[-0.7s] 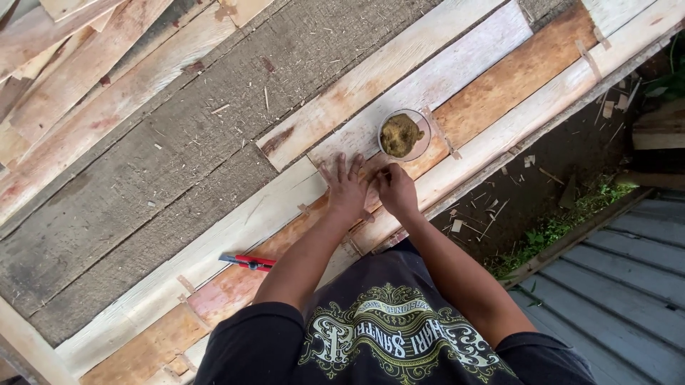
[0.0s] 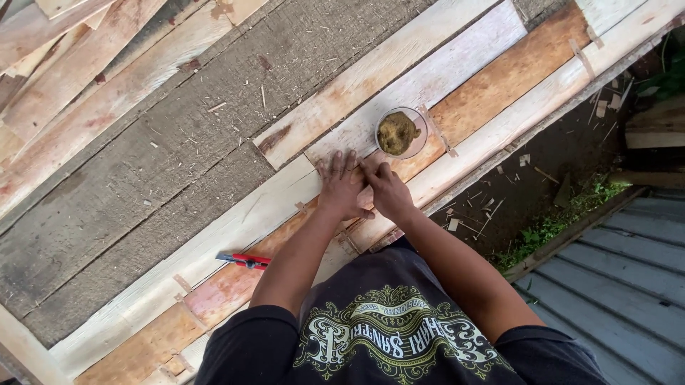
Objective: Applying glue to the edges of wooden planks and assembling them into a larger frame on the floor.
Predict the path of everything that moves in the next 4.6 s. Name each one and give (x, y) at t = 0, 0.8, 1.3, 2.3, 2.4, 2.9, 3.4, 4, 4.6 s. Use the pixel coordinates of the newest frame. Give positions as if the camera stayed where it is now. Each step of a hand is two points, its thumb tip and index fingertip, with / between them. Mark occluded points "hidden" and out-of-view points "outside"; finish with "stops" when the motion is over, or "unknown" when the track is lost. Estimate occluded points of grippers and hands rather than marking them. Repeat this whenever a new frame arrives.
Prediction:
left hand: (375, 220)/(365, 167) (363, 208)/(341, 168) (332, 214)/(309, 184) (324, 214)/(315, 190) (325, 212)/(316, 191) (325, 209)/(316, 191) (325, 208)/(316, 192) (328, 219)/(318, 192) (332, 221)/(315, 188)
right hand: (378, 189)/(362, 168) (377, 190)/(361, 159) (366, 186)/(362, 172) (346, 202)/(324, 192) (345, 202)/(326, 193) (341, 201)/(325, 192) (339, 200)/(324, 193) (356, 200)/(335, 181) (345, 203)/(323, 182)

